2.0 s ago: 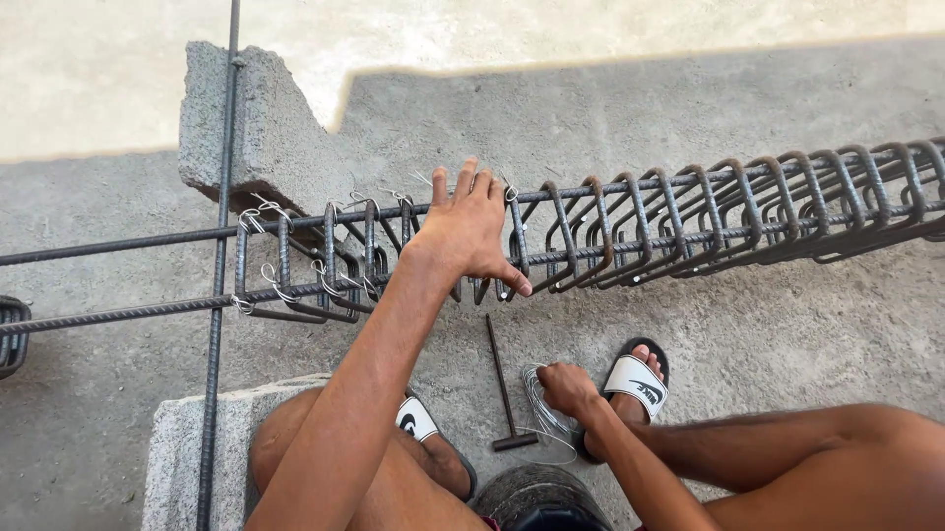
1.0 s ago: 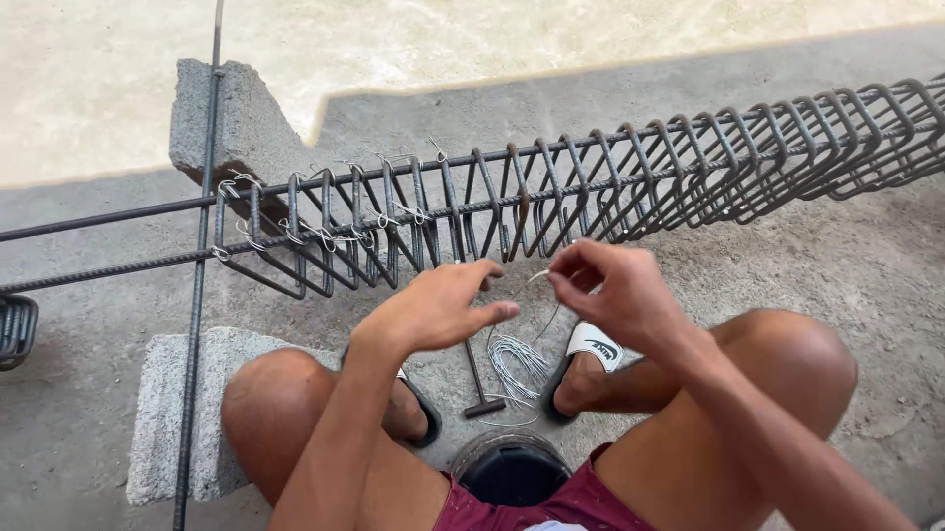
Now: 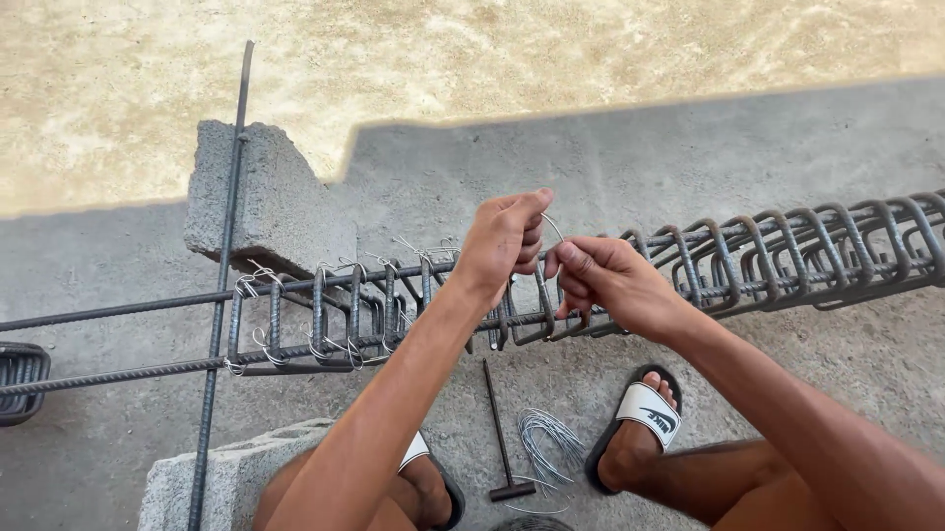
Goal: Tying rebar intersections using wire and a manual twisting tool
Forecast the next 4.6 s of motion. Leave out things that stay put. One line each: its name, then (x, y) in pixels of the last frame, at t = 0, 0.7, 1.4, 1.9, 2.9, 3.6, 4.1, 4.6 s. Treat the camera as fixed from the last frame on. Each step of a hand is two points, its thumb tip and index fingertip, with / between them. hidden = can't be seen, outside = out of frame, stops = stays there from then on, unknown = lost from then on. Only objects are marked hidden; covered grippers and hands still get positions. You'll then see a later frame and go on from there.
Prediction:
single piece of tie wire: (555, 227) (552, 228) (534, 252) (548, 230) (533, 237) (540, 252) (549, 266) (545, 263)
left hand: (547, 192)/(517, 228) (546, 208)/(518, 231) (533, 215)/(509, 233) (527, 186)/(563, 213) (501, 177)/(512, 222) (502, 183)/(503, 229) (519, 193)/(523, 243) (521, 193)/(531, 242)
right hand: (565, 242)/(557, 277) (559, 238)/(554, 273) (522, 296)/(504, 317) (545, 264)/(522, 287) (546, 270)/(535, 301) (552, 304)/(529, 321) (557, 328)/(536, 344) (557, 321)/(546, 347)

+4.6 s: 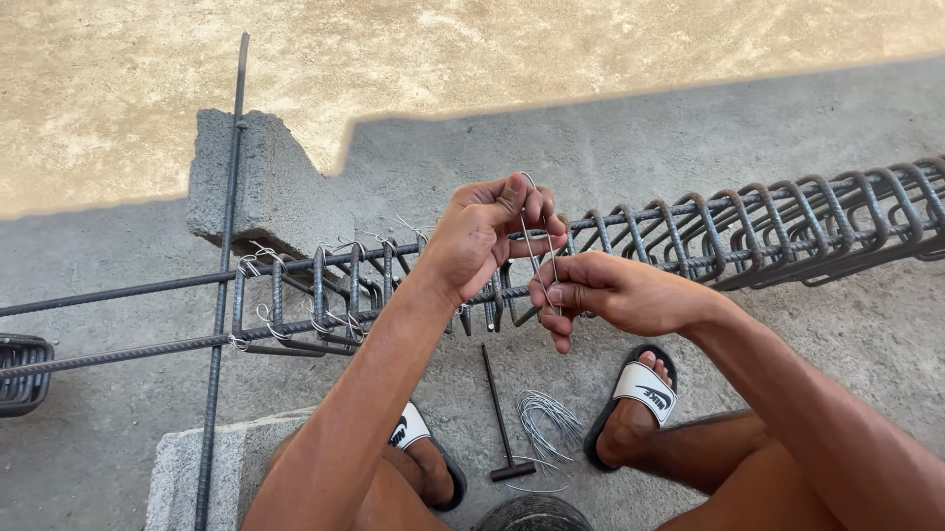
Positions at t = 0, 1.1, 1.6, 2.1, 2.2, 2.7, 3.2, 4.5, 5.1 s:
single piece of tie wire: (540, 236) (534, 216) (527, 220) (524, 217) (523, 217) (522, 223) (536, 201) (524, 200) (521, 209)
left hand: (516, 169)/(527, 217) (508, 169)/(538, 169) (509, 176)/(529, 184) (509, 169)/(522, 183) (506, 168)/(518, 185) (507, 171)/(516, 189) (545, 209)/(559, 197) (518, 169)/(527, 184) (493, 153)/(513, 171)
right hand: (553, 292)/(543, 317) (557, 265)/(546, 287) (546, 274)/(540, 297) (543, 271)/(537, 294) (541, 271)/(535, 294) (536, 272)/(529, 295) (555, 259)/(546, 281) (554, 226)/(551, 262) (540, 245)/(525, 271)

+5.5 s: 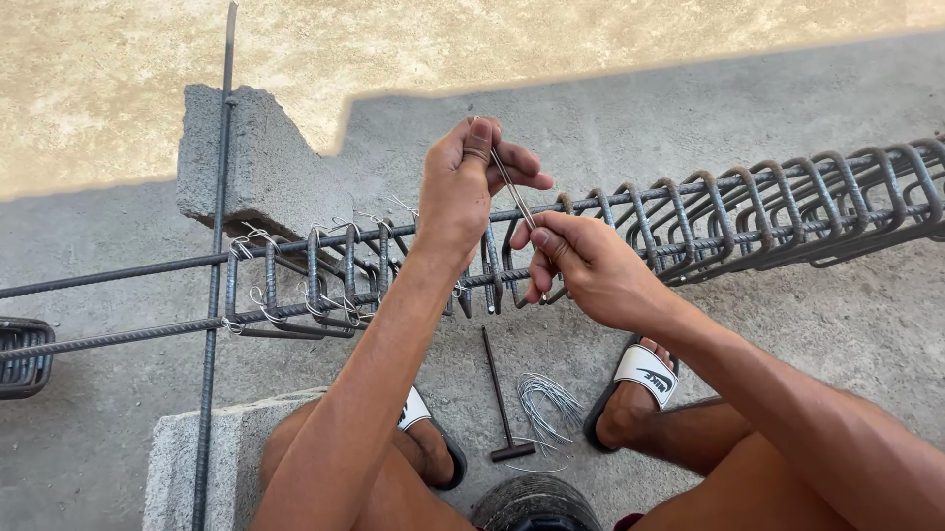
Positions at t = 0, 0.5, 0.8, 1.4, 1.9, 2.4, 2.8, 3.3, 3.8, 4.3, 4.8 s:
single piece of tie wire: (509, 184) (513, 185) (553, 301) (522, 287) (516, 287) (518, 287) (515, 285) (514, 290) (516, 288) (508, 276) (508, 268)
left hand: (475, 124)/(494, 140) (493, 123)/(509, 149) (463, 220)/(450, 238) (482, 241)/(487, 244) (489, 257)/(489, 265) (507, 263)/(512, 263) (499, 248)/(493, 265) (499, 265)/(497, 273) (495, 258)/(488, 278) (502, 262)/(484, 283) (503, 284)/(499, 271)
right hand: (541, 230)/(514, 251) (545, 235)/(525, 253) (594, 332)/(576, 353) (545, 304)/(531, 316) (533, 299)/(524, 319) (536, 303)/(522, 320) (533, 298)/(522, 320) (537, 319)/(518, 286) (540, 295)/(539, 288) (516, 272)/(517, 275) (510, 255)/(508, 266)

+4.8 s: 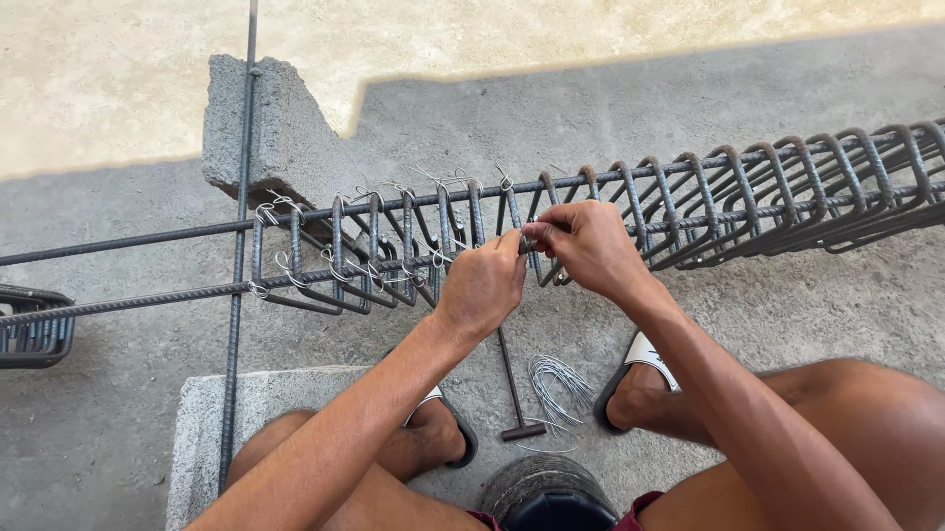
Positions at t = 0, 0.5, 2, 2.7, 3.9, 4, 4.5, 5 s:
T-handled metal twisting tool: (509, 375) (509, 375) (514, 375) (507, 382) (660, 347) (661, 347) (697, 334) (713, 294)
single piece of tie wire: (526, 242) (511, 237) hidden hidden (543, 245) (542, 245) (542, 254) (545, 254)
left hand: (520, 259)/(516, 247) (502, 261)/(516, 238) (516, 229)/(515, 243) (508, 235)/(513, 245) (550, 226)/(534, 243) (550, 225)/(533, 242) (542, 235)/(526, 246) (543, 240)/(533, 247)
right hand: (530, 227)/(527, 239) (511, 224)/(518, 239) (508, 426)/(526, 416) (512, 430)/(524, 432) (809, 395)/(732, 417) (807, 394)/(737, 420) (861, 373)/(781, 404) (848, 378)/(843, 354)

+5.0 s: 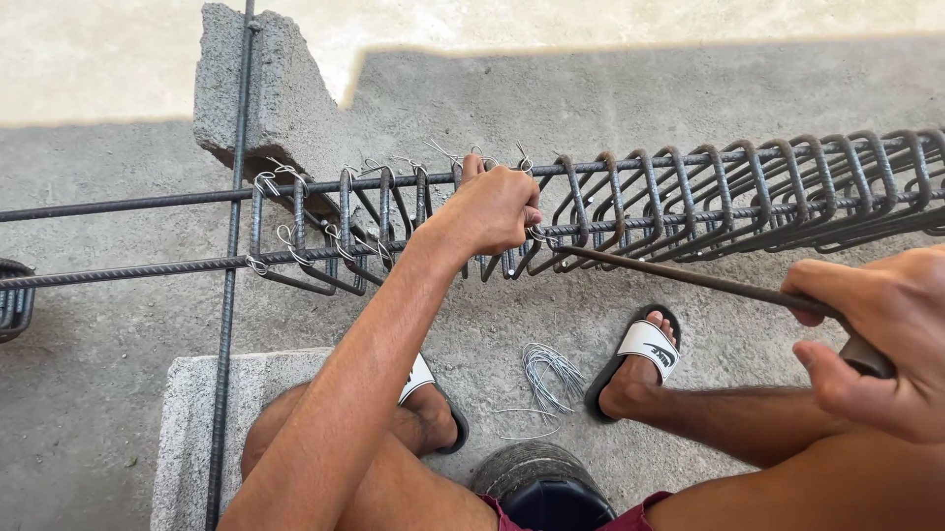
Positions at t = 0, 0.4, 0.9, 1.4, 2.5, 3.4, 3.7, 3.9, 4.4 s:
T-handled metal twisting tool: (701, 280) (702, 244) (689, 178) (699, 200) (688, 190) (680, 193) (687, 159) (680, 153) (676, 167)
left hand: (536, 222)/(526, 228) (537, 219)/(527, 225) (534, 217)/(524, 227) (526, 211)/(518, 231) (537, 205)/(522, 233) (552, 235)/(524, 228) (552, 230)/(524, 232) (531, 217)/(515, 231) (532, 222)/(516, 236)
right hand: (821, 361)/(817, 340) (858, 293)/(823, 264) (812, 138)/(795, 143) (859, 189)/(806, 175) (810, 194)/(775, 171) (758, 190)/(771, 157) (818, 141)/(723, 83) (795, 138)/outside (785, 150)/(757, 16)

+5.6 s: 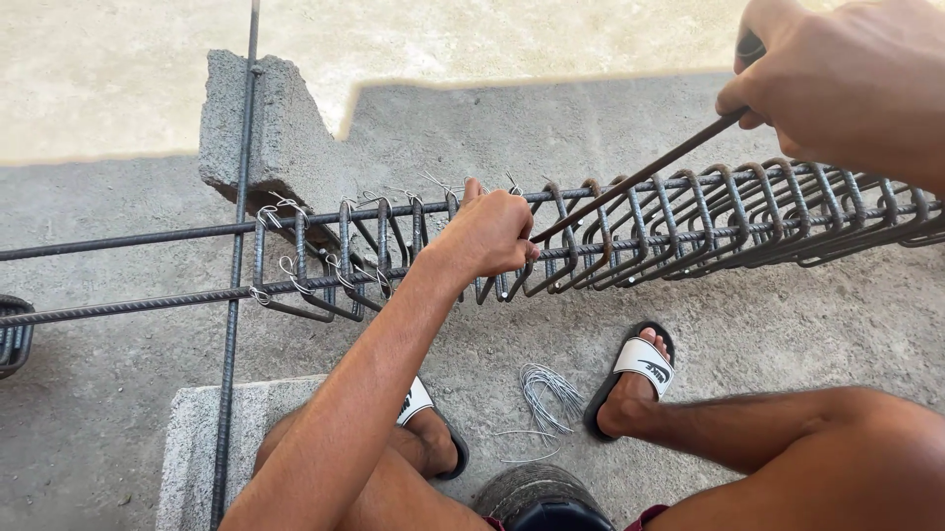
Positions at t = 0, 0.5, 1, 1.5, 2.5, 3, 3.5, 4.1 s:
T-handled metal twisting tool: (656, 167) (651, 172) (661, 287) (656, 302) (677, 190) (655, 198) (644, 252) (635, 218)
left hand: (534, 253)/(517, 254) (530, 253)/(516, 248) (530, 250)/(515, 259) (528, 250)/(517, 255) (507, 247)/(542, 237) (499, 244)/(532, 244) (500, 243)/(526, 244) (496, 246)/(517, 245)
right hand: (776, 123)/(745, 105) (741, 130)/(751, 101) (769, 316)/(804, 333) (778, 328)/(818, 345) (780, 89)/(743, 156) (753, 91)/(722, 156) (741, 237)/(703, 248) (714, 173)/(691, 187)

